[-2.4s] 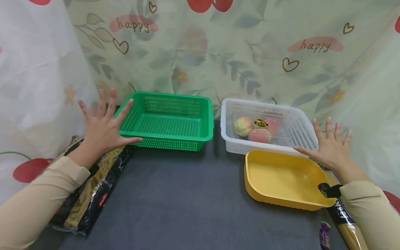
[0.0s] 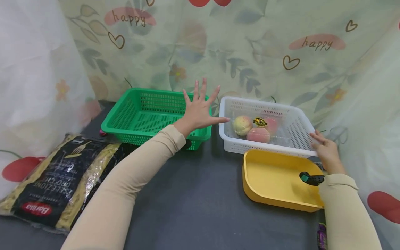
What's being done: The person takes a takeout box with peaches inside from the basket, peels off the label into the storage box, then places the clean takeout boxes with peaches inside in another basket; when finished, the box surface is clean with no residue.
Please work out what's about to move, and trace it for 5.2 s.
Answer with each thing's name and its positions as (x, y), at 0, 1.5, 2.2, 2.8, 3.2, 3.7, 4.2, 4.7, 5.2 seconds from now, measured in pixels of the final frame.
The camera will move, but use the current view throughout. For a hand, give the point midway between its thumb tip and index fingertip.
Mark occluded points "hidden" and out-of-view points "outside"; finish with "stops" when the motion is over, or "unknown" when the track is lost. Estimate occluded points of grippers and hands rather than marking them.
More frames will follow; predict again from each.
clear plastic box of peaches: (257, 127) (257, 127) (258, 127) (261, 129) (263, 128) (263, 121) (270, 114) (263, 115) (249, 131)
black and gold sticker label: (260, 122) (260, 122) (261, 123) (264, 123) (266, 123) (264, 113) (270, 104) (261, 105) (248, 119)
left hand: (224, 103) (243, 119) (236, 120) (237, 121) (238, 115) (236, 108) (235, 103) (224, 102) (208, 111)

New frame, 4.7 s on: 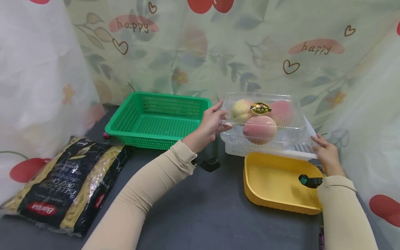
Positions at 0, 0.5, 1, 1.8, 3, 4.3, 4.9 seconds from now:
clear plastic box of peaches: (262, 119) (248, 134) (234, 152) (212, 183) (204, 189) stops
black and gold sticker label: (261, 108) (247, 122) (233, 140) (211, 171) (206, 178) stops
left hand: (224, 106) (209, 114) (193, 129) (173, 159) (172, 170) (186, 172) unknown

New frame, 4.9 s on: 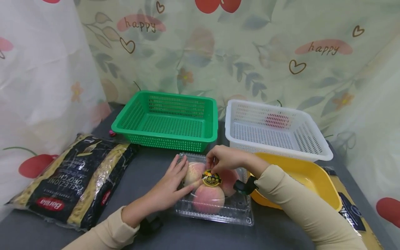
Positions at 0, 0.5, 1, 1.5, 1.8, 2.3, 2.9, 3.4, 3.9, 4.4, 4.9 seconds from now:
black and gold sticker label: (211, 178) (211, 178) (212, 179) (212, 180) (211, 179) (211, 178) (212, 179) (212, 177) (223, 161) (242, 158) (257, 160)
right hand: (210, 171) (209, 170) (210, 171) (213, 171) (215, 171) (214, 170) (213, 171) (216, 170) (227, 156) (245, 153) (260, 156)

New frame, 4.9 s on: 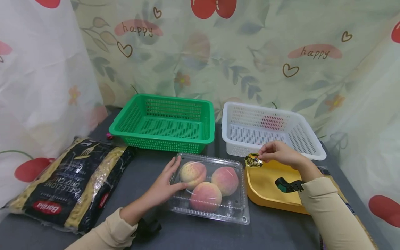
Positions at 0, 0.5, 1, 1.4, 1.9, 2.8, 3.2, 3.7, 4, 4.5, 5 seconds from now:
clear plastic box of peaches: (207, 187) (207, 187) (207, 187) (207, 187) (207, 187) (204, 188) (194, 190) (178, 193) (171, 195) (158, 203) (156, 205)
black and gold sticker label: (254, 160) (264, 167) (266, 173) (262, 176) stops
right hand: (257, 157) (266, 164) (268, 168) (266, 172) (265, 173) (255, 162) (243, 152) (217, 140) (208, 132) (204, 128) (206, 129)

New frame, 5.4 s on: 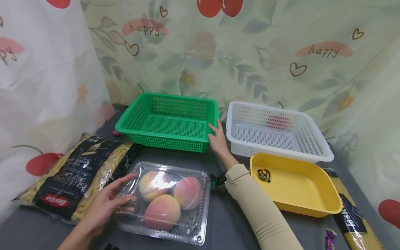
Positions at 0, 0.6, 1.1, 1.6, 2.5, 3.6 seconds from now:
clear plastic box of peaches: (165, 199) (159, 183) (161, 143) (164, 122) (166, 108) (175, 114)
left hand: (139, 181) (127, 160) (125, 127) (132, 105) (142, 91) (153, 101)

